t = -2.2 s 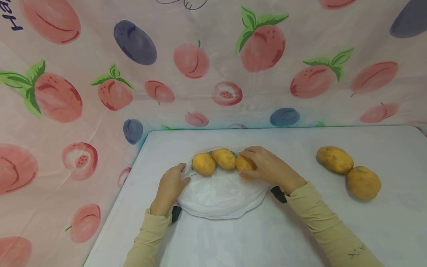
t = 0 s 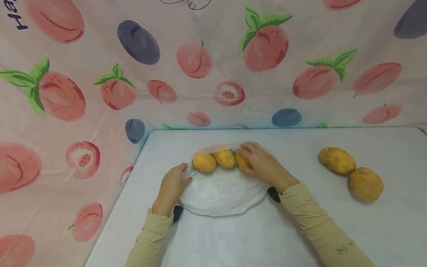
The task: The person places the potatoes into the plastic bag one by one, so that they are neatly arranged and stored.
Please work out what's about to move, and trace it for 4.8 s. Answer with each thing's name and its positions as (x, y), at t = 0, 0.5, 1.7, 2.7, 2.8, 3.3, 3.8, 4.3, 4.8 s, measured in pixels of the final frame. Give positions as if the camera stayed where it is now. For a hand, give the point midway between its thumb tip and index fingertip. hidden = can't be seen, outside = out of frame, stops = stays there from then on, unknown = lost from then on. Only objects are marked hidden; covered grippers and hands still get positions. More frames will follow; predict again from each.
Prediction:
oblong yellow potato: (337, 161) (337, 161) (337, 161) (337, 161) (337, 161) (334, 159) (332, 157) (331, 157) (329, 155)
right hand: (239, 160) (243, 160) (275, 157) (302, 156) (306, 155) (316, 155) (323, 157) stops

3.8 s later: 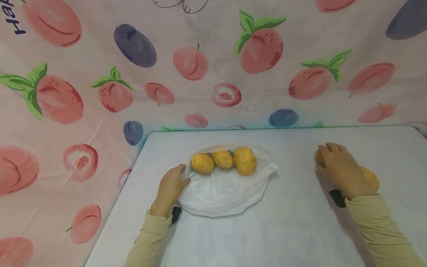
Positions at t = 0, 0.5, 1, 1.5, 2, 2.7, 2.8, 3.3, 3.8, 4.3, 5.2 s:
oblong yellow potato: (326, 157) (326, 157) (324, 155) (314, 153) (305, 153) (293, 154) (291, 154) (283, 154) (274, 154) (263, 156) (234, 165)
right hand: (319, 157) (323, 156) (321, 155) (311, 152) (303, 152) (291, 153) (290, 153) (282, 154) (274, 155) (263, 156) (234, 167)

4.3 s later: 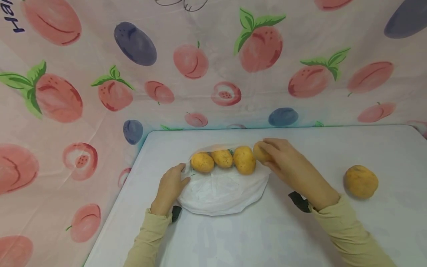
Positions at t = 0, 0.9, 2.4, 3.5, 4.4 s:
oblong yellow potato: (264, 153) (235, 162) (210, 185) (205, 190) (209, 188)
right hand: (263, 154) (235, 165) (211, 189) (205, 188) (228, 186)

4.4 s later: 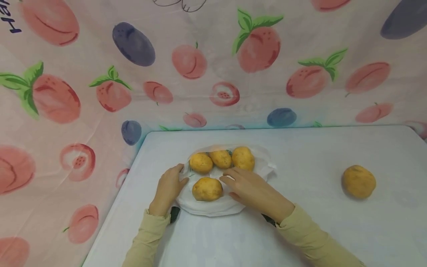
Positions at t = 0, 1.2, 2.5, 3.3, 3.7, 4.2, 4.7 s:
right hand: (227, 186) (262, 180) (297, 176) (321, 179) (324, 182) (340, 187) (354, 188)

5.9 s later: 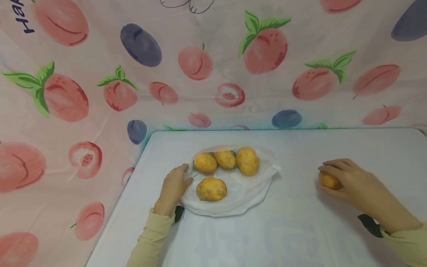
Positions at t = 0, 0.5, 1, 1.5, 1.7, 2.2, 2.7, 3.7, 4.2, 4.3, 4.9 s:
round yellow potato: (332, 179) (312, 177) (299, 175) (288, 173) (282, 172) (268, 171) (255, 172) (238, 178) (236, 180) stops
right hand: (321, 180) (302, 177) (290, 176) (278, 174) (273, 173) (259, 173) (246, 175) (232, 179) (230, 182) (229, 182) (226, 182)

